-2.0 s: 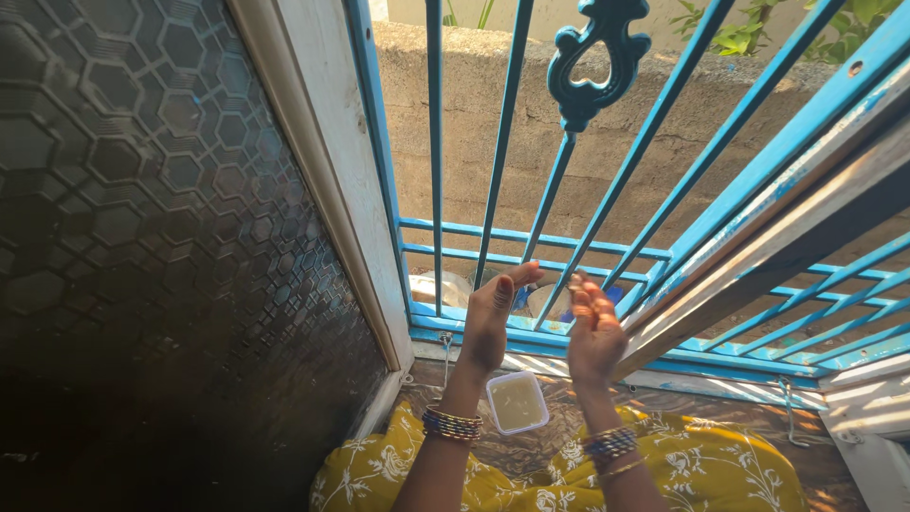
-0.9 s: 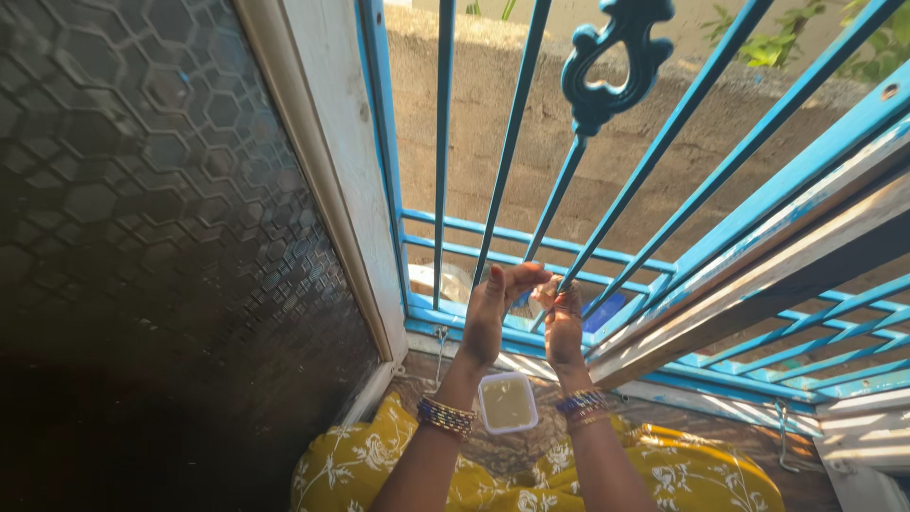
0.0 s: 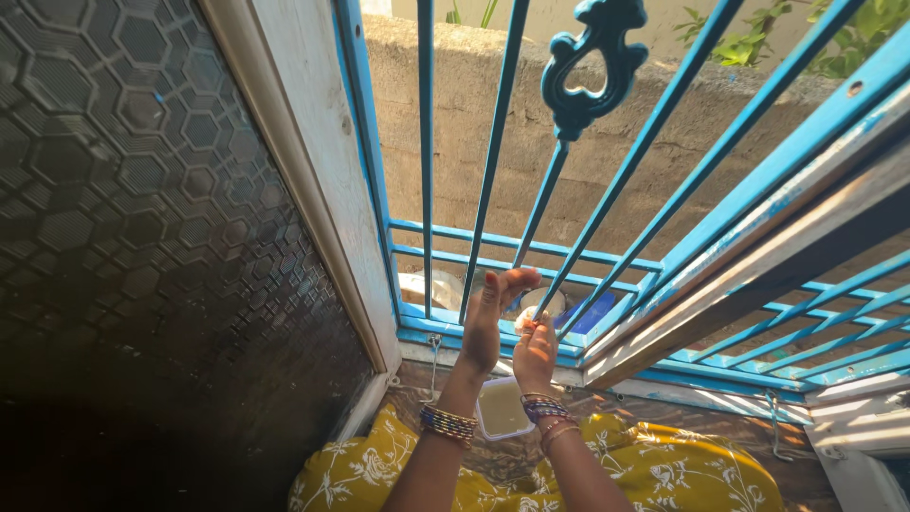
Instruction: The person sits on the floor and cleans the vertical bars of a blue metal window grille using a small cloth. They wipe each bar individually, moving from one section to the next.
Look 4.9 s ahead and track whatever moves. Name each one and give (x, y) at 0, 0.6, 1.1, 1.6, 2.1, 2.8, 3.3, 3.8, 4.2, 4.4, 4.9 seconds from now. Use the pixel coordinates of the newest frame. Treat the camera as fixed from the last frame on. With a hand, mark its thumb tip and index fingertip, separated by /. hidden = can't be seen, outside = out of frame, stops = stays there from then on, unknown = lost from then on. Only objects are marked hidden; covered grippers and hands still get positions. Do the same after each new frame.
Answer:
small pale cloth: (528, 326) hidden hidden (556, 336) (550, 340) (542, 345) (554, 343) (566, 341) (575, 339) hidden hidden
left hand: (486, 278)/(533, 274) (539, 311)/(569, 286) (529, 304)/(570, 287) (515, 289)/(561, 280) (512, 285)/(561, 280) (541, 299)/(568, 285) (592, 326)/(581, 330) (608, 334)/(594, 292) (598, 336)/(597, 309) (587, 335)/(588, 307) (584, 325)/(585, 313)
right hand: (531, 322)/(537, 316) (513, 330)/(535, 310) (528, 338)/(535, 328) (551, 352)/(559, 338) (534, 340)/(539, 330) (557, 364)/(556, 360) (582, 345)/(586, 332) (555, 365)/(566, 347) (568, 372)/(571, 372) (584, 363)/(587, 362) (571, 360)/(572, 350)

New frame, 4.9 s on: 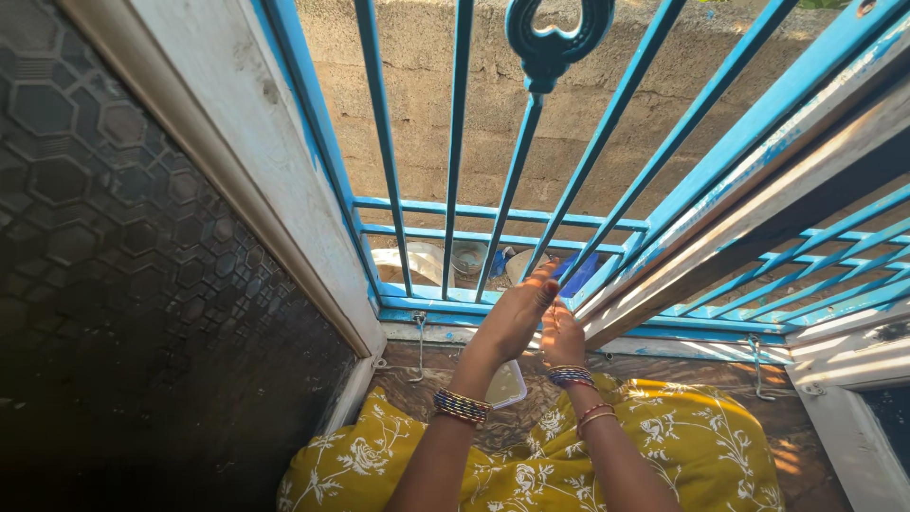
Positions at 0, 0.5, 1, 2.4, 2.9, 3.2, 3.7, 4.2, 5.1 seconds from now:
small pale cloth: hidden hidden (531, 304) hidden hidden (494, 313) (487, 301) (542, 305) (565, 262)
left hand: (550, 281)/(553, 269) (539, 271)/(547, 259) (506, 258)/(519, 260) (513, 264)/(525, 248) (511, 266)/(525, 250) (482, 248)/(493, 253) (485, 250)/(487, 256) (522, 264)/(478, 249) (559, 266)/(516, 260)
right hand: (545, 317)/(545, 307) (533, 334)/(534, 318) (528, 321)/(536, 296) (486, 327)/(493, 330) (490, 322)/(495, 324) (493, 323)/(496, 313) (482, 312)/(478, 307) (545, 323)/(543, 307) (549, 270)/(563, 260)

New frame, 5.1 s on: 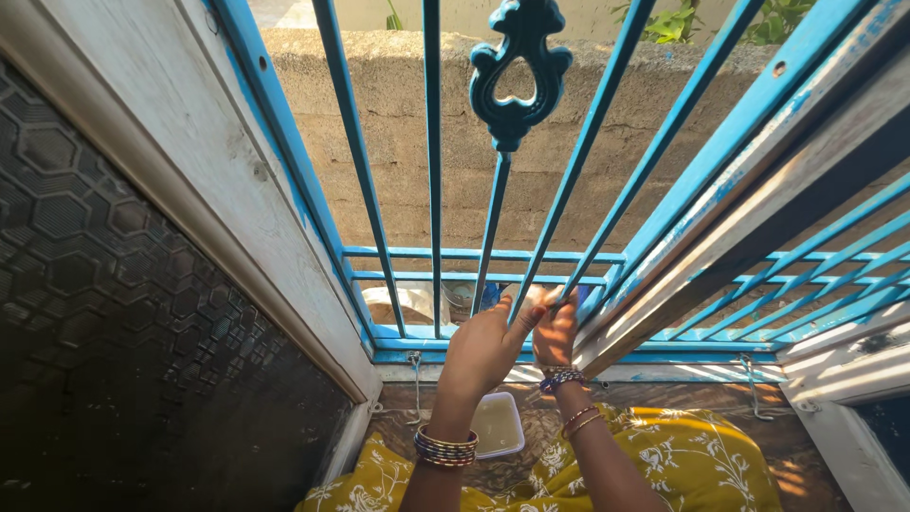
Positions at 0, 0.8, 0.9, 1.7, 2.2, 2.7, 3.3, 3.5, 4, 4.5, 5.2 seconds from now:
small pale cloth: (555, 297) (553, 302) (553, 298) (544, 312) (562, 296) (584, 277) (591, 295) (576, 279) (558, 275) (571, 287) (536, 310)
left hand: (540, 307)/(503, 301) (527, 305)/(524, 299) (524, 306)/(520, 293) (516, 311)/(522, 304) (525, 317)/(534, 315) (504, 306)/(531, 297) (506, 307)/(529, 300) (505, 306)/(526, 295) (491, 303)/(519, 289) (479, 299)/(510, 282) (486, 299)/(514, 283)
right hand: (540, 307)/(553, 295) (562, 319)/(567, 307) (557, 313)/(559, 302) (539, 336)/(542, 324) (531, 338)/(536, 331) (584, 290)/(586, 282) (591, 312)/(591, 298) (575, 288)/(578, 274) (553, 297)/(561, 277) (560, 308)/(566, 285) (550, 318)/(547, 321)

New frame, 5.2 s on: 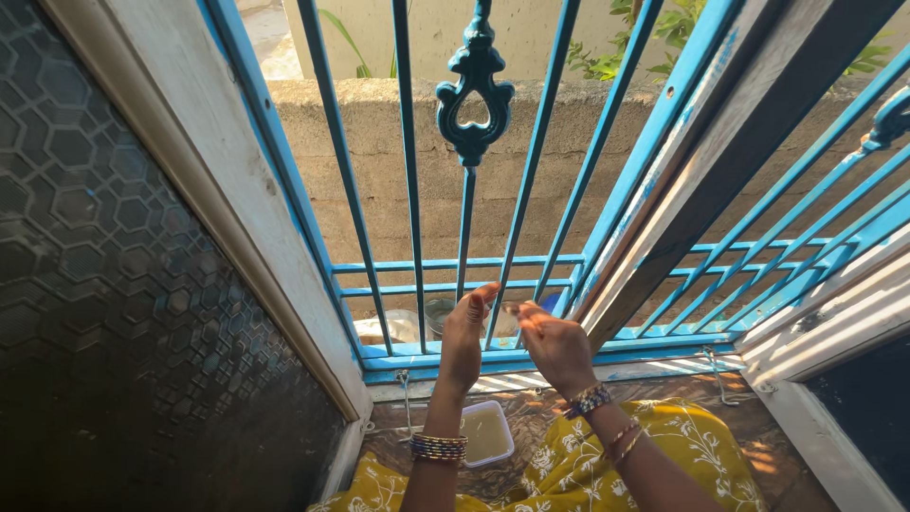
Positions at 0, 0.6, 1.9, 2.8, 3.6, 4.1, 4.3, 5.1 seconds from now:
small pale cloth: (518, 309) (572, 256) (552, 258) (529, 265) (575, 256) (598, 267) (578, 210) (561, 220)
left hand: (474, 296)/(497, 284) (502, 310)/(513, 281) (453, 294)/(486, 274) (486, 298)/(501, 285) (472, 300)/(495, 289) (459, 299)/(485, 279) (484, 309)/(498, 274) (491, 306)/(506, 271)
right hand: (530, 314)/(528, 317) (562, 292)/(580, 250) (546, 273)/(545, 246) (520, 273)/(526, 258) (558, 275)/(564, 267) (596, 276)/(595, 264) (574, 232)/(570, 229) (577, 212)/(572, 206)

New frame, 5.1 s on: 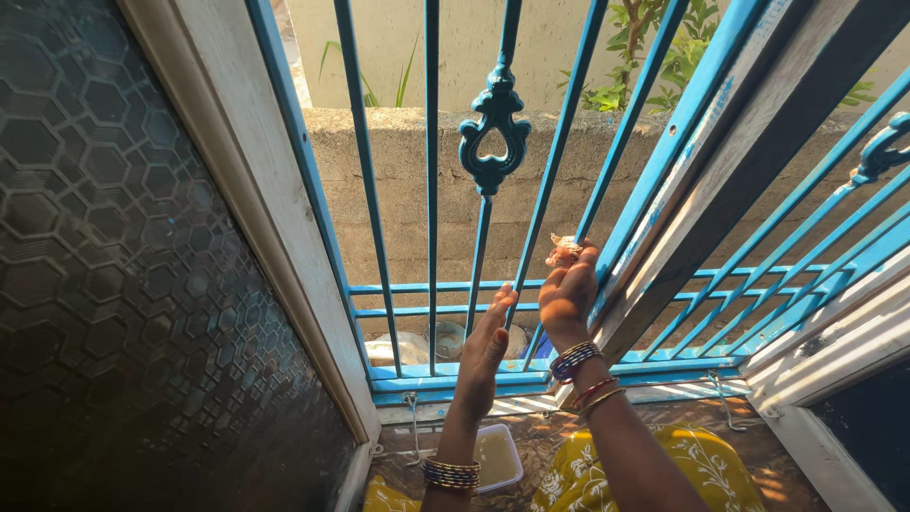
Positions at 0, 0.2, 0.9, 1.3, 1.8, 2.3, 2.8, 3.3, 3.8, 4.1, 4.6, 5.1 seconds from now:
small pale cloth: (564, 249) (611, 91) (620, 86) (626, 83) (561, 270) (524, 313) (524, 235) (523, 232) (524, 225) (522, 235) (520, 214) (533, 121)
left hand: (501, 332)/(513, 298) (500, 333)/(515, 297) (496, 336)/(512, 298) (496, 332)/(514, 299) (497, 329)/(504, 304) (527, 334)/(522, 312) (530, 254)/(528, 250) (528, 253)/(523, 242) (539, 239)/(530, 240) (540, 243)/(529, 239) (544, 222)/(530, 220) (562, 143)/(547, 128)
right hand: (580, 242)/(575, 236) (622, 111)/(613, 111) (664, 20)/(652, 18) (629, 97)/(624, 88) (565, 275)/(565, 268) (528, 335)/(531, 312) (577, 275)/(585, 255) (556, 254)/(555, 261) (558, 255)/(557, 261) (556, 256)/(555, 260) (545, 262)/(551, 264) (541, 248)/(547, 252)

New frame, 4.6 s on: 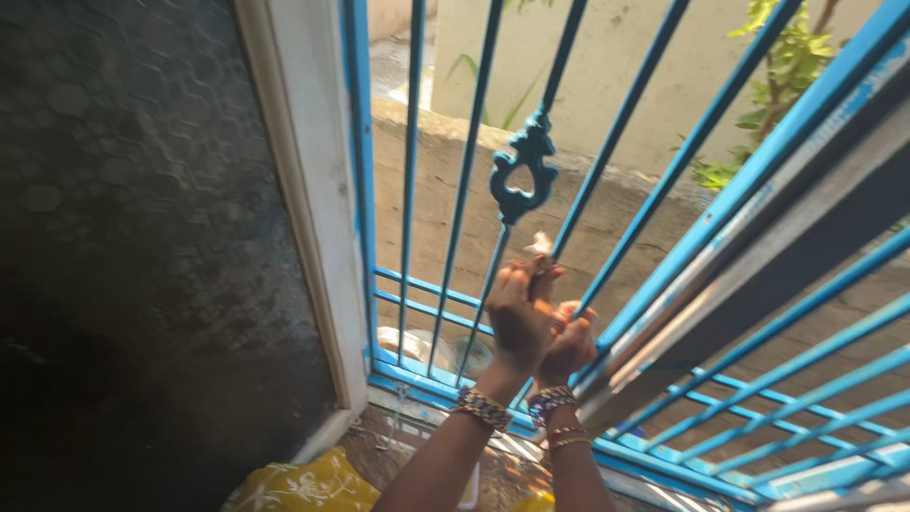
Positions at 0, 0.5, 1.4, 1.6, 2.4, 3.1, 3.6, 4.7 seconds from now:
small pale cloth: (539, 250) (566, 164) (622, 55) outside (543, 235) (546, 206) (513, 304) (501, 357)
left hand: (560, 267)/(546, 260) (590, 194)/(578, 174) (649, 74)/(636, 76) outside (561, 254)/(547, 244) (564, 230)/(553, 222) (526, 320)/(519, 311) (488, 366)/(492, 351)
right hand: (562, 308)/(567, 313) (563, 294)/(568, 300) (560, 270)/(562, 274) (562, 279)/(564, 282) (553, 311)/(565, 312) (540, 312)/(557, 315) (543, 312)/(563, 304) (505, 368)/(512, 344)

